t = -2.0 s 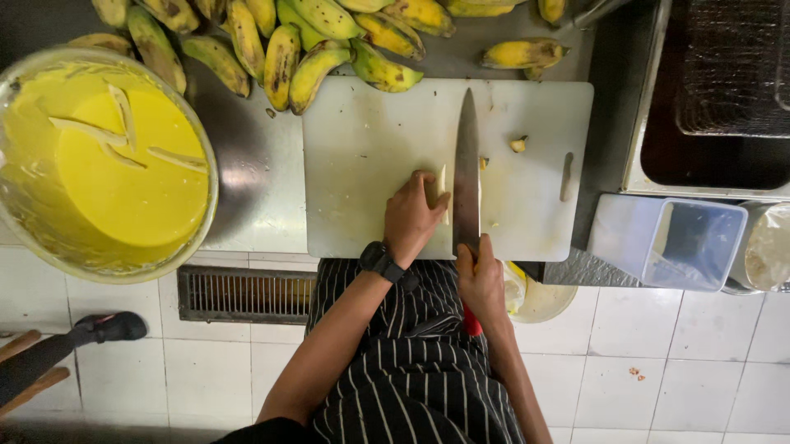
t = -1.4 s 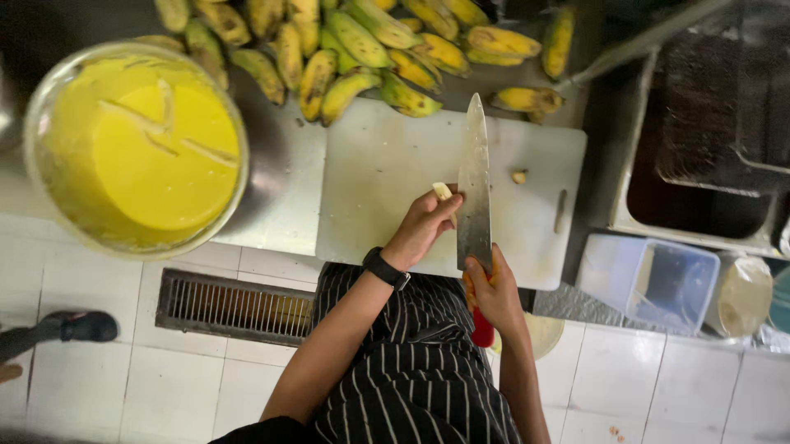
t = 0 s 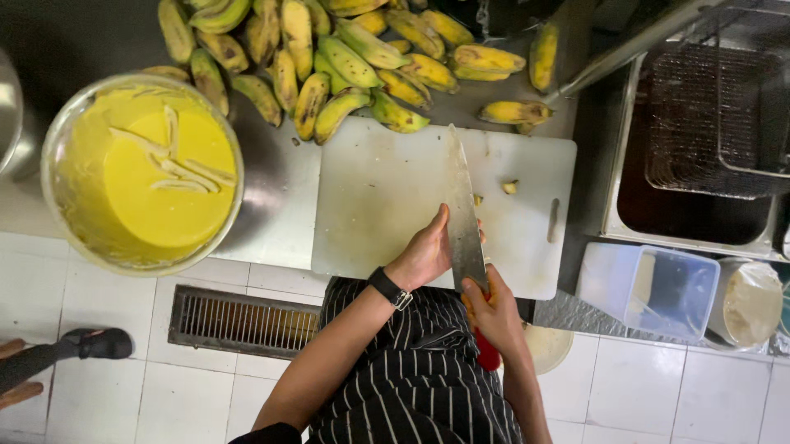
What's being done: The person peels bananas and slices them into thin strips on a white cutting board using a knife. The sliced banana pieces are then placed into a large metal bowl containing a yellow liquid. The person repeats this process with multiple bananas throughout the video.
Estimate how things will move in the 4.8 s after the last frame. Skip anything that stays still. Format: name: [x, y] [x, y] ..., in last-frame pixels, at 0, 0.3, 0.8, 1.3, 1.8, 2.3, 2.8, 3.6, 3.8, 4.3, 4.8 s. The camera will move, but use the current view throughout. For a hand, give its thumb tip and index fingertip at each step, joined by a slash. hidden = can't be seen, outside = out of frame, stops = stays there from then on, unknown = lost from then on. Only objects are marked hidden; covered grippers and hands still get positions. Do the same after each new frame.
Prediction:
red-handled chef's knife: [467, 247] [496, 240] [473, 252] [469, 257] [467, 259] [475, 247] [475, 247] [532, 238] [548, 252] [555, 257] [530, 267]
peeled banana half: hidden [464, 218] [448, 212] [446, 219] [449, 221] [452, 211] [451, 249] [447, 239] [378, 203] [162, 219] [162, 219]
left hand: [446, 206]/[478, 214] [460, 211]/[470, 210] [450, 228]/[438, 204] [452, 226]/[443, 234] [449, 224]/[439, 226] [454, 218]/[432, 199] [447, 199]/[463, 197] [437, 237]/[437, 234] [379, 218]/[371, 196] [410, 151]/[413, 126] [485, 106]/[494, 91]
right hand: [465, 284]/[465, 282] [484, 281]/[485, 282] [476, 284]/[484, 275] [476, 297]/[478, 293] [479, 294]/[478, 295] [472, 283]/[482, 278] [472, 280]/[471, 264] [518, 267]/[520, 270] [534, 282]/[539, 287] [541, 285]/[545, 293] [537, 303]/[534, 305]

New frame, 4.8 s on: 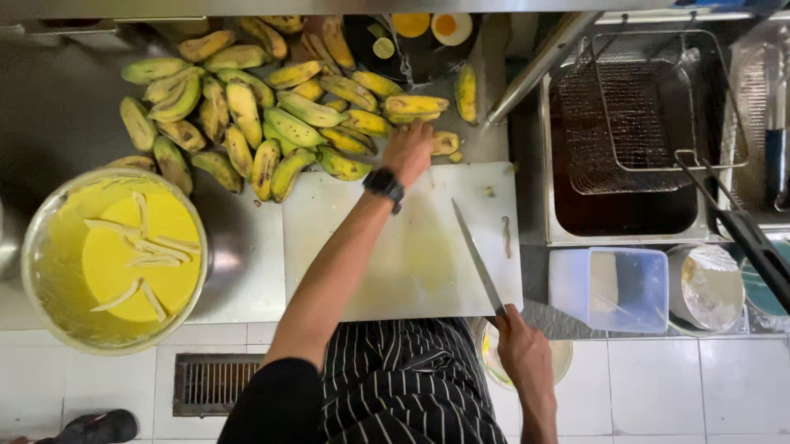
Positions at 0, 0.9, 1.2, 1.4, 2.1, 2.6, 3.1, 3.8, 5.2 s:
red-handled chef's knife: [489, 286] [446, 273] [441, 245] [438, 241] [421, 254] [421, 254] [421, 254] [421, 254] [416, 298]
small yellow banana: [437, 143] [408, 245] [402, 249] [402, 259] [422, 286] [408, 264] [423, 296] [416, 279] [379, 274]
banana peel: hidden hidden hidden hidden hidden hidden [451, 287] [477, 282] hidden
left hand: [421, 145]/[427, 131] [412, 261]/[403, 242] [406, 267]/[399, 241] [411, 274]/[402, 238] [402, 273]/[436, 271] [400, 248]/[408, 249] [416, 261]/[437, 261] [430, 276]/[433, 279] [381, 286]/[379, 265]
right hand: [502, 320]/[501, 322] [458, 312]/[463, 311] [444, 266]/[450, 264] [445, 266]/[458, 254] [437, 336]/[448, 338] [546, 343]/[544, 347] [461, 282]/[445, 290] [469, 282]/[477, 283] [439, 352]/[444, 331]

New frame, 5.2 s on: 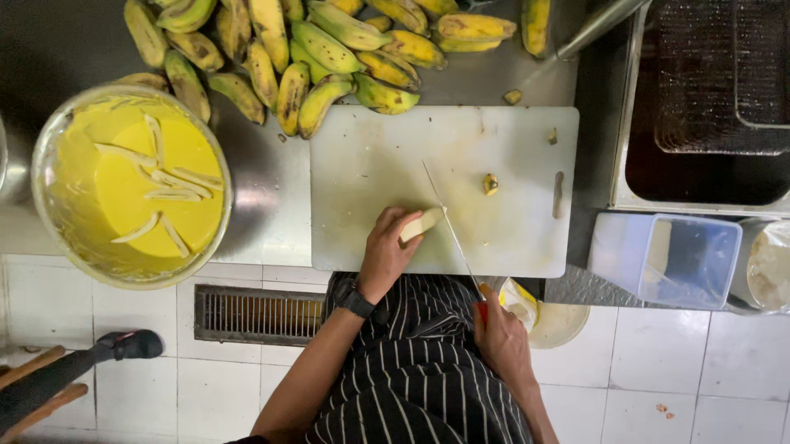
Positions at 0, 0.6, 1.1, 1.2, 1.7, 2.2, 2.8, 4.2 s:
red-handled chef's knife: [462, 253] [472, 253] [471, 251] [474, 249] [482, 244] [476, 240] [479, 219] [473, 221]
small yellow banana: [421, 223] [418, 211] [447, 208] [452, 206] [466, 203] [461, 201] [454, 202] [446, 207]
left hand: [419, 236]/[421, 213] [415, 195]/[431, 177] [436, 188]/[448, 178] [442, 187]/[451, 175] [459, 186]/[459, 173] [459, 193]/[448, 177] [449, 197]/[443, 174] [437, 187]/[436, 169]
right hand: [473, 310]/[480, 289] [488, 319]/[496, 299] [485, 318]/[491, 299] [487, 318]/[495, 296] [486, 304]/[494, 286] [484, 301]/[491, 283] [477, 270]/[488, 264] [471, 275]/[476, 277]

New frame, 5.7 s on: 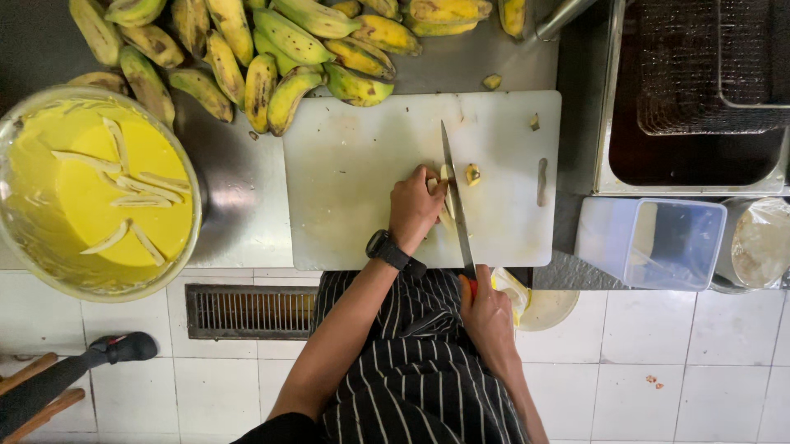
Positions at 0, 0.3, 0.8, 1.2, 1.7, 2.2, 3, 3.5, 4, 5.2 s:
red-handled chef's knife: [462, 229] [464, 228] [459, 199] [447, 212] [480, 214] [443, 249] [383, 228] [505, 257] [506, 204] [500, 225]
small yellow banana: [444, 197] [450, 196] [442, 197] [424, 214] [406, 213] [410, 203] [335, 187] [94, 202] [116, 207] [116, 207]
yellow banana with brown marks: [449, 9] [449, 9] [449, 9] [449, 9] [449, 9] [449, 9] [449, 9] [449, 9] [449, 9] [456, 180]
left hand: [447, 185]/[438, 186] [444, 183]/[439, 181] [443, 183]/[433, 176] [408, 158]/[431, 166] [395, 214]/[392, 210] [414, 204]/[401, 192] [338, 182]/[337, 179] [118, 195]/[75, 202] [403, 90]/[404, 55] [438, 203]/[447, 177]
right hand: [461, 281]/[473, 272] [467, 279]/[476, 273] [460, 238]/[471, 234] [454, 260]/[452, 253] [486, 266]/[498, 265] [452, 288]/[463, 295] [408, 281]/[418, 275] [508, 292]/[506, 288] [508, 232]/[513, 244] [512, 283]/[514, 273]

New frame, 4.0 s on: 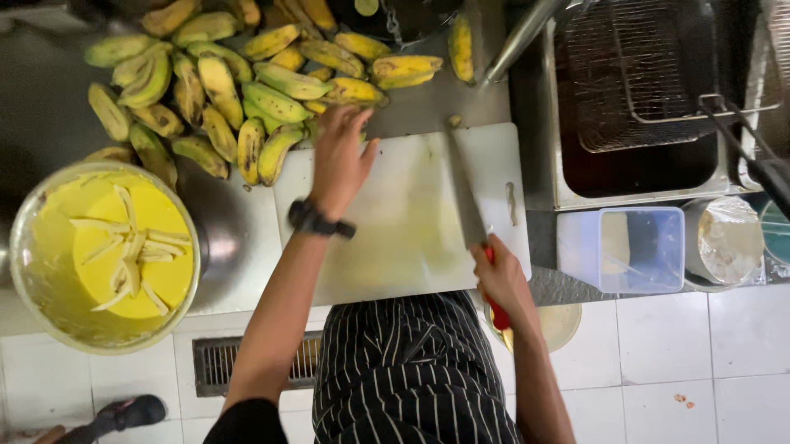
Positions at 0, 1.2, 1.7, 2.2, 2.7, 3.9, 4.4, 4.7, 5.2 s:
red-handled chef's knife: [473, 228] [474, 248] [473, 227] [478, 255] [467, 249] [461, 222] stops
yellow banana with brown marks: [406, 67] [430, 212] [435, 226] [423, 218] [417, 215] [412, 260] [369, 231] [413, 245] [405, 255]
left hand: [370, 139]/[367, 112] [416, 233]/[421, 210] [430, 246]/[419, 245] [430, 235]/[409, 211] [420, 238]/[408, 215] [385, 237]/[417, 240] [351, 217]/[373, 210] [398, 255]/[414, 244] [374, 242]/[393, 237]
right hand: [479, 253]/[485, 264] [492, 302]/[493, 292] [479, 273]/[483, 273] [491, 313]/[496, 306] [487, 297]/[488, 295] [415, 295]/[436, 294] [547, 315]/[554, 327] [430, 250]/[433, 236] [419, 249]/[429, 238]

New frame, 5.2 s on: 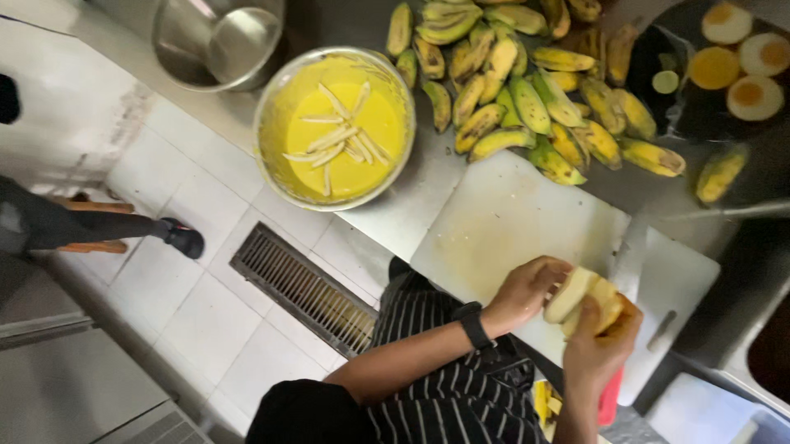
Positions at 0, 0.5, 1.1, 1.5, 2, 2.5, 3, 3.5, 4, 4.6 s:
red-handled chef's knife: [623, 302] [623, 302] [606, 311] [616, 323] [563, 310] [562, 278] [553, 305] [549, 301] [556, 280] [574, 290]
yellow banana with brown marks: [569, 296] [564, 292] [581, 289] [570, 273] [570, 271] [571, 270] [556, 269] [560, 276] [557, 267] [555, 260]
banana peel: [601, 308] [621, 334] [570, 421] [570, 421] hidden hidden hidden hidden hidden hidden
left hand: [553, 266]/[568, 274] [583, 285]/[589, 287] [593, 281]/[590, 271] [582, 270]/[573, 241] [574, 268]/[568, 243] [571, 269]/[570, 244] [556, 263]/[557, 243] [557, 263]/[554, 246] [558, 261]/[556, 242] [578, 259]/[589, 262]
right hand: [593, 300]/[608, 298] [633, 326]/[652, 308] [603, 360]/[638, 347] [581, 359]/[602, 352] [557, 352]/[569, 340] [556, 315]/[566, 312] [546, 346]/[558, 344] [542, 346]/[550, 343] [549, 307]/[559, 311] [562, 335]/[566, 327]

